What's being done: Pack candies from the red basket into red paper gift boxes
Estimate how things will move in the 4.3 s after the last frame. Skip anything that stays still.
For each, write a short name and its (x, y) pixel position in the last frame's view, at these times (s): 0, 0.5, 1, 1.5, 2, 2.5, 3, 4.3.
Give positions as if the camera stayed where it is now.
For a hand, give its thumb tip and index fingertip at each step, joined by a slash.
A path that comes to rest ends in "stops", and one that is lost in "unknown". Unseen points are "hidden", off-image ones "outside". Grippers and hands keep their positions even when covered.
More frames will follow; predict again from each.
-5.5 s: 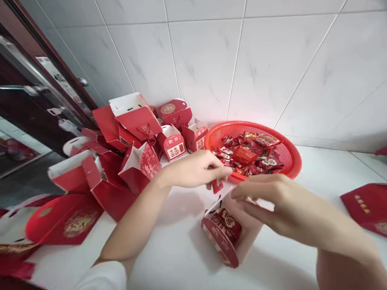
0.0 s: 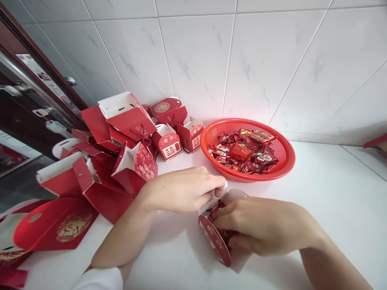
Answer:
small red gift box with white label: (225, 232) (220, 206) (220, 210) (220, 213) (215, 207) (214, 211) (217, 214) (243, 232)
left hand: (212, 194)/(210, 202) (204, 181)/(211, 186) (214, 219)/(215, 190) (219, 225)/(220, 200) (214, 209)/(203, 191) (215, 201)/(198, 186) (216, 199)/(214, 186) (234, 244)/(233, 209)
right hand: (233, 242)/(234, 251) (258, 218)/(240, 209) (232, 189)/(233, 196) (233, 197)/(239, 198) (241, 189)/(245, 195) (233, 204)/(230, 203) (233, 211)/(225, 207) (237, 238)/(241, 211)

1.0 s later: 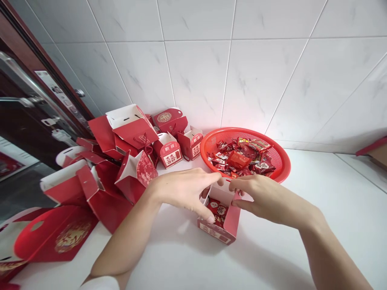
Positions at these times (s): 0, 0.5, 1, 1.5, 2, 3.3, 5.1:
small red gift box with white label: (220, 216) (219, 219) (215, 214) (214, 218) (216, 221) (242, 239) hidden
left hand: (214, 227)/(215, 197) (219, 232)/(220, 207) (213, 217)/(203, 198) (215, 209)/(198, 194) (216, 206)/(214, 194) (233, 252)/(233, 216) unknown
right hand: (231, 196)/(232, 203) (232, 204)/(238, 205) (240, 196)/(244, 202) (232, 211)/(229, 210) (233, 218)/(225, 214) (237, 246)/(240, 218) (224, 243)/(211, 244)

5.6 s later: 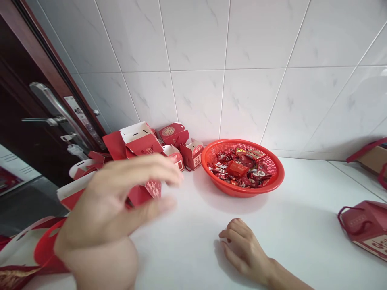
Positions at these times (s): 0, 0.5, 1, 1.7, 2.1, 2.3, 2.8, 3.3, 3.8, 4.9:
red floral gift box: (147, 192) (146, 191) (149, 192) (153, 191) (212, 207) (218, 214) (223, 210) (223, 209) (228, 205) (231, 209)
large red gift box with cord handles: (142, 141) (142, 141) (141, 145) (144, 150) (163, 172) (163, 172) (163, 172) (165, 211) (156, 198) (150, 196)
left hand: (171, 194)/(171, 189) (161, 166)/(151, 174) (170, 168)/(165, 172) (158, 181)/(161, 174) (202, 193)/(210, 197) (216, 203)/(223, 210) (221, 190)/(225, 189) (174, 195)/(180, 179) (174, 177)/(178, 172) (221, 199)/(215, 211)
right hand: (226, 241)/(221, 243) (226, 240)/(221, 244) (226, 242)/(221, 248) (225, 242)/(221, 249) (239, 225)/(234, 221) (241, 213)/(238, 199) (240, 211)/(232, 204) (241, 210)/(234, 202) (245, 206)/(238, 198) (254, 193)/(248, 199)

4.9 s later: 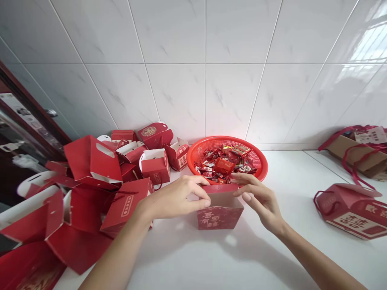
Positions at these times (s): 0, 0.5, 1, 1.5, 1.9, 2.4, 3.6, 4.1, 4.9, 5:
red and orange snack packet: (241, 150) (241, 150) (240, 151) (241, 151) (240, 145) (233, 146) (229, 148) (229, 148) (230, 148) (225, 146)
left hand: (208, 201)/(203, 215) (212, 199)/(216, 201) (208, 162)/(211, 161) (219, 156)/(217, 153) (216, 151)/(217, 153) (226, 156)/(229, 150) (226, 151)/(226, 153) (226, 152)/(226, 154) (224, 149)/(223, 151) (219, 147)/(217, 150)
right hand: (240, 192)/(235, 198) (241, 157)/(239, 147) (243, 157)/(241, 155) (242, 150)/(241, 155) (243, 146)/(239, 147) (239, 148)/(234, 147) (233, 150)/(235, 156) (235, 150)/(234, 152) (242, 143)/(242, 147) (242, 146)/(242, 148)

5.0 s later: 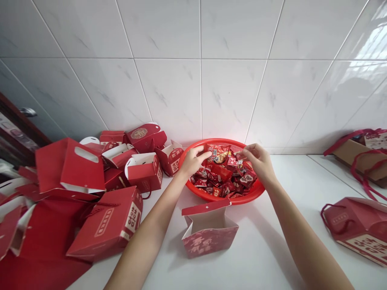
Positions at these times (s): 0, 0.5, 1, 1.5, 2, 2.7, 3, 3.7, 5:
red and orange snack packet: (218, 155) (217, 157) (219, 161) (217, 175) stops
small dark wrapped candy: hidden hidden (241, 157) (230, 158) (223, 161) (216, 155) (216, 153) (207, 143) (211, 145)
left hand: (214, 153)/(213, 156) (214, 153)/(211, 158) (216, 157)/(215, 154) (217, 168)/(224, 167) (221, 164)/(217, 171) (216, 159)/(208, 165) (215, 157)/(206, 164) (207, 149)/(203, 155) (209, 151)/(206, 157)
right hand: (241, 152)/(240, 154) (240, 171)/(238, 171) (240, 153)/(241, 151) (233, 154)/(240, 157) (237, 172)/(234, 165) (247, 163)/(242, 160) (238, 184)/(233, 181) (231, 175)/(226, 171) (245, 163)/(236, 162)

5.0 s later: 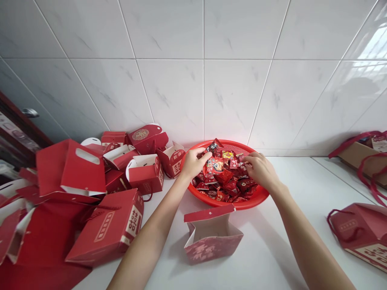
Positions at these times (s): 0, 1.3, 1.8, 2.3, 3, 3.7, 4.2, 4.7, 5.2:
long red and gold candy packet: hidden (228, 152) (225, 155) (223, 157) (226, 163) (223, 162) stops
red candy packet with white print: hidden hidden hidden hidden hidden hidden (235, 172) (237, 167) (238, 164)
left hand: (211, 153)/(208, 159) (221, 159)/(226, 154) (228, 154)/(228, 160) (230, 160)/(229, 158) (231, 164)/(229, 163) (227, 164)/(226, 159) (225, 154)/(224, 161) (225, 154)/(225, 160) (223, 152)/(222, 163)
right hand: (249, 165)/(239, 164) (233, 165)/(241, 162) (230, 169)/(234, 160) (235, 159)/(229, 154) (236, 182)/(228, 179) (236, 190)/(236, 191) (238, 174)/(237, 174) (239, 164)/(237, 158) (241, 161)/(243, 157)

